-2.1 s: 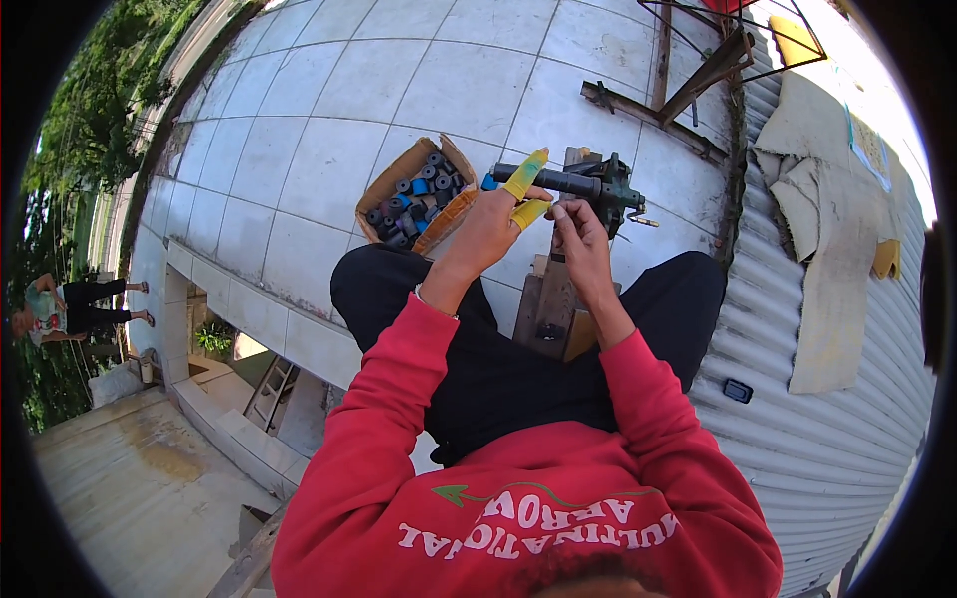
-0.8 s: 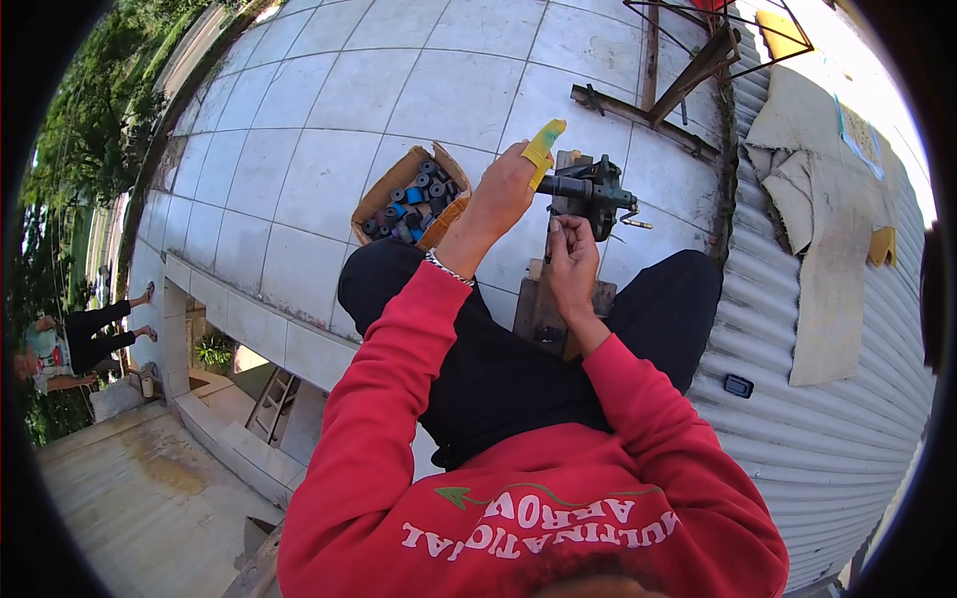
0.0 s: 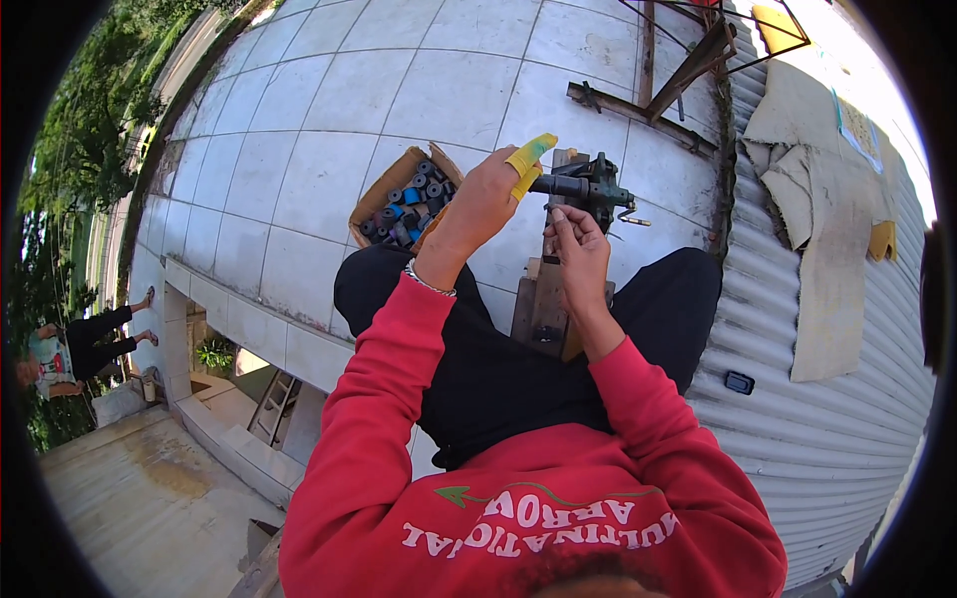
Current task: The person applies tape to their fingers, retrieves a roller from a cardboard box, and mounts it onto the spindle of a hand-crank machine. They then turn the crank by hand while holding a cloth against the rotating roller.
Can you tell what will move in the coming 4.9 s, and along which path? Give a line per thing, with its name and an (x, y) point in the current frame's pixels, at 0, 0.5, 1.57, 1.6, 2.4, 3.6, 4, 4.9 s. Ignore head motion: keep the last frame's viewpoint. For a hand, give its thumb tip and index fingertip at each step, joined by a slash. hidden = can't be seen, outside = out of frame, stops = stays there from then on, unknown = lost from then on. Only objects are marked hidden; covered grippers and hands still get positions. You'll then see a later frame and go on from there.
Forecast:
left hand: (522, 177)/(539, 150) (523, 203)/(541, 163) (544, 201)/(519, 167) (543, 202)/(517, 167) (540, 202)/(512, 165) (535, 194)/(515, 162) (535, 200)/(519, 163) (543, 172)/(541, 159)
right hand: (558, 212)/(553, 209) (545, 204)/(543, 191) (558, 209)/(553, 202) (557, 209)/(553, 202) (555, 206)/(554, 198) (551, 210)/(545, 204) (555, 207)/(546, 203) (551, 221)/(547, 216)

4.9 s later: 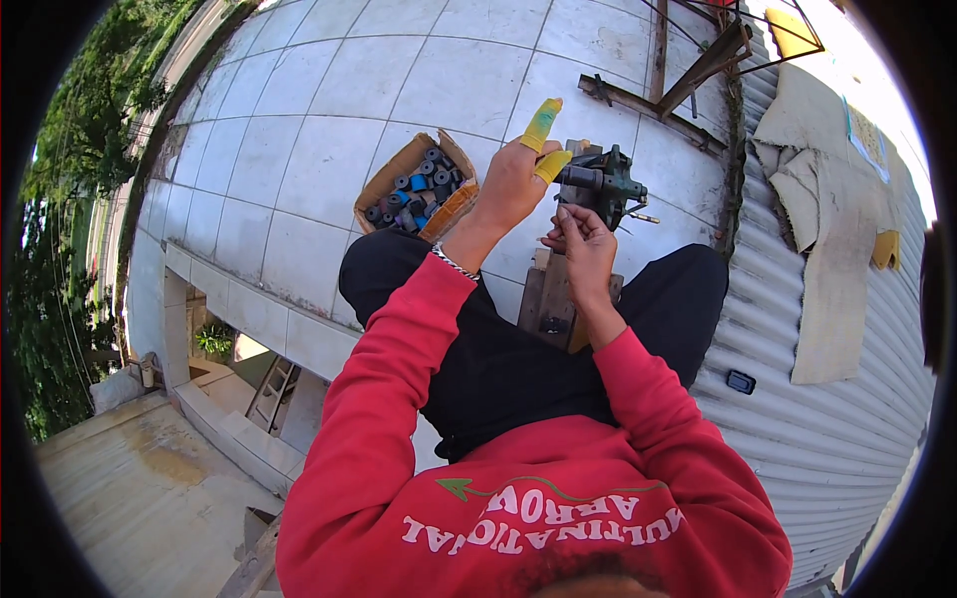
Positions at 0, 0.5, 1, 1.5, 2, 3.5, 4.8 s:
metal crank handle: (643, 217) (643, 217) (643, 217) (643, 217) (643, 217) hidden (643, 195)
dark cylindrical spindle roller: (565, 173) (569, 174) (559, 173) (570, 174) (566, 174) (543, 170) (548, 170)
left hand: (557, 162)/(555, 148) (564, 159)/(561, 142) (552, 157)/(559, 128) (551, 173)/(565, 155) (543, 172)/(560, 154) (545, 220)/(549, 209) (552, 213)/(554, 200)
right hand: (563, 211)/(558, 207) (564, 212)/(559, 208) (589, 235)/(588, 217) (566, 223)/(581, 198) (556, 212)/(554, 210) (569, 191)/(562, 158) (636, 196)/(633, 192)

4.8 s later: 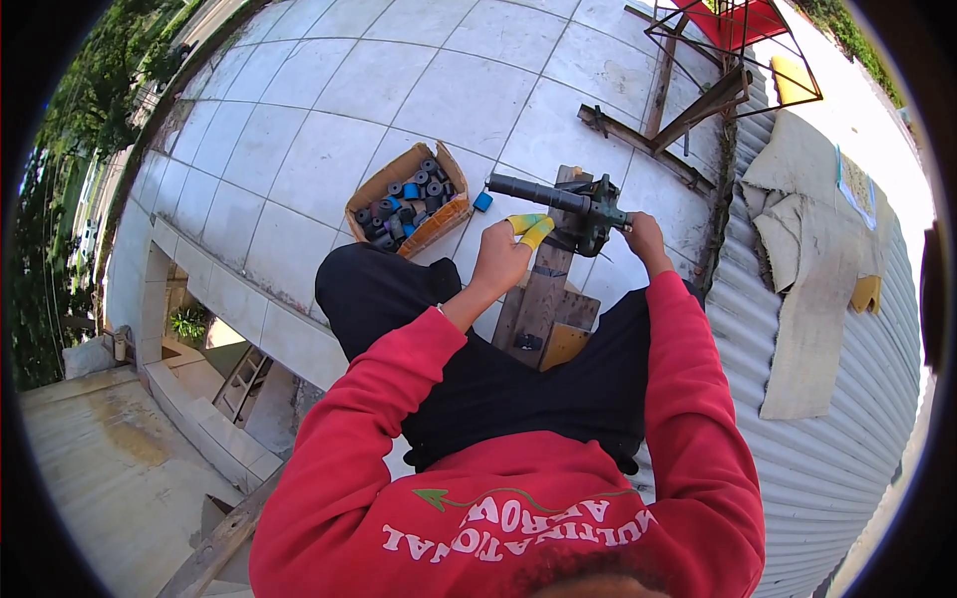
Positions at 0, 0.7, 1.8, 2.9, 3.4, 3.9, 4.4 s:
metal crank handle: (628, 226) (629, 210) (647, 194) (633, 268) (619, 268) (616, 251) (629, 220)
right hand: (620, 226)/(618, 222) (630, 196)/(631, 192) (663, 169)/(666, 161) (645, 313)/(648, 309) (617, 307)/(618, 303) (601, 268)/(603, 270) (624, 220)/(631, 221)

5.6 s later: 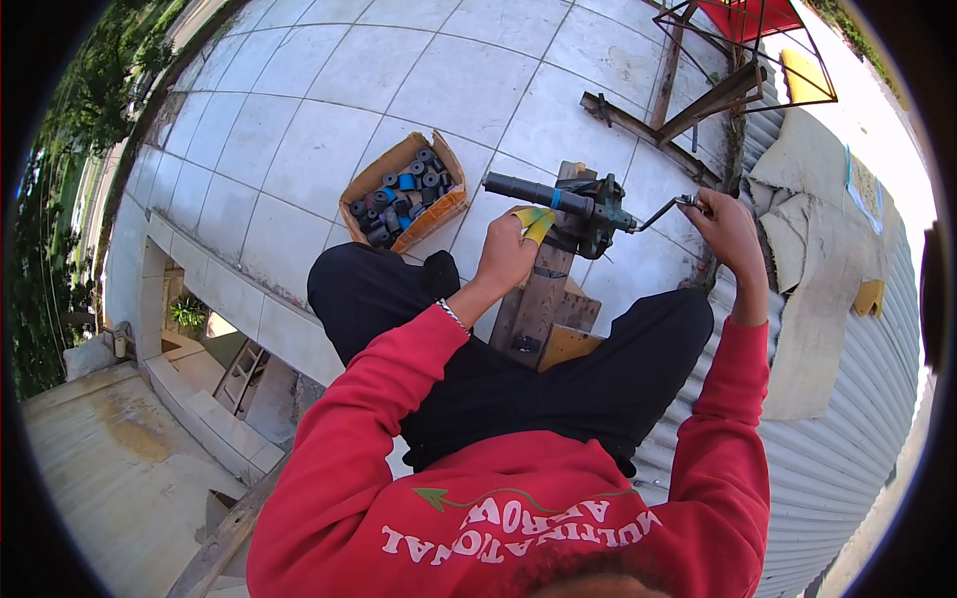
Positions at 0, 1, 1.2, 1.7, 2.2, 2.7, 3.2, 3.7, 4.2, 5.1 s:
metal crank handle: (662, 212) (621, 253) (630, 233) (647, 193) (662, 240) (623, 268) (630, 237) (639, 201) (656, 196) (626, 269)
left hand: (531, 235)/(540, 220) (527, 234)/(537, 219) (527, 235)/(537, 221) (528, 234)/(536, 219) (534, 227)/(537, 219) (525, 230)/(531, 213) (523, 230)/(529, 216) (527, 223)/(529, 213) (528, 222)/(530, 210) (529, 219)/(528, 205)
right hand: (687, 208)/(705, 214) (609, 276)/(616, 287) (620, 234)/(624, 241) (660, 173)/(664, 178) (688, 253)/(694, 264) (615, 309)/(621, 319) (620, 238)/(621, 244) (646, 182)/(652, 185) (683, 172)/(687, 174) (615, 316)/(625, 326)

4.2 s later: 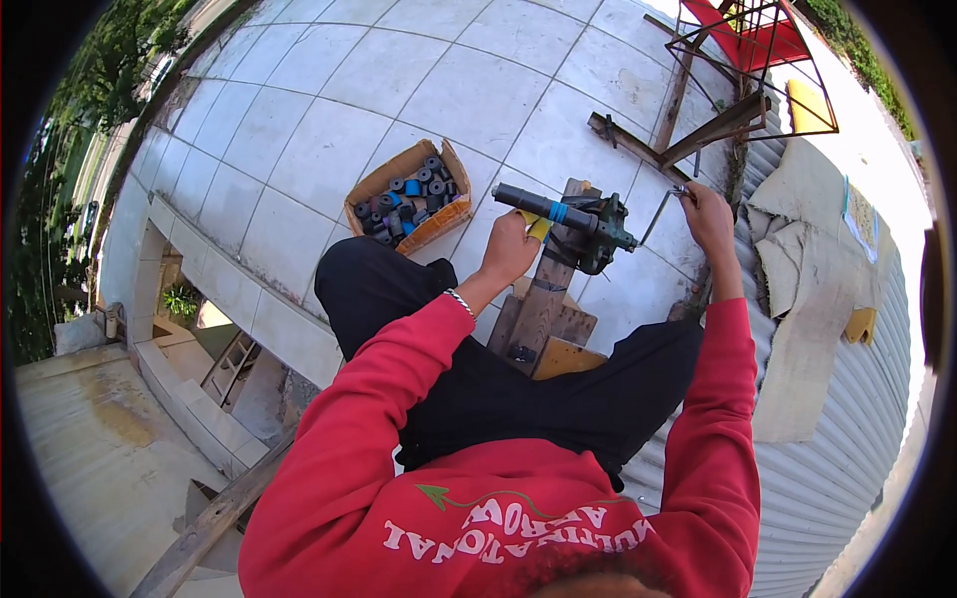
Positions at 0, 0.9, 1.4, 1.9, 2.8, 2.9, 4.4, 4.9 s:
metal crank handle: (656, 217) (623, 287) (632, 249) (651, 211) (624, 289) (622, 287) (663, 240) (623, 285)
small blue thread spool: hidden hidden (554, 193) (532, 200) (490, 215) (484, 217) (493, 218) (493, 218)
right hand: (684, 195)/(688, 197) (609, 332)/(619, 342) (621, 251)/(622, 256) (667, 193)/(672, 197) (614, 334)/(623, 342) (611, 331)/(621, 340) (688, 241)/(696, 246) (612, 329)/(622, 334)

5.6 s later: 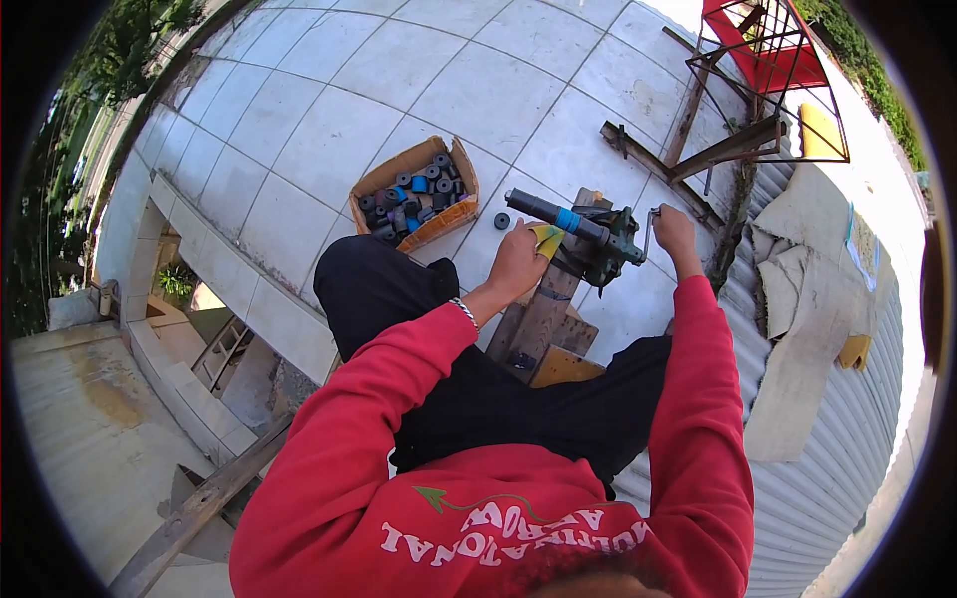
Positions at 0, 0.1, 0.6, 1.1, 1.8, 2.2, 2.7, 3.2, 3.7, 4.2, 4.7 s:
metal crank handle: (648, 232) (655, 227) (655, 282) (623, 292) (646, 234) (664, 230) (656, 284) (628, 299) (630, 261) (657, 225) (659, 275)
left hand: (546, 244)/(551, 237) (546, 245)/(552, 237) (540, 247)/(552, 236) (539, 250)/(551, 237) (540, 262)/(553, 247) stops
right hand: (656, 217)/(660, 220) (667, 209)/(672, 211) (676, 307)/(685, 314) (606, 325)/(614, 329) (653, 221)/(656, 223) (690, 211)/(696, 212) (677, 308)/(683, 310) (616, 342)/(626, 346) (625, 267)/(627, 269) (679, 207)/(683, 209) (683, 293)/(689, 297)

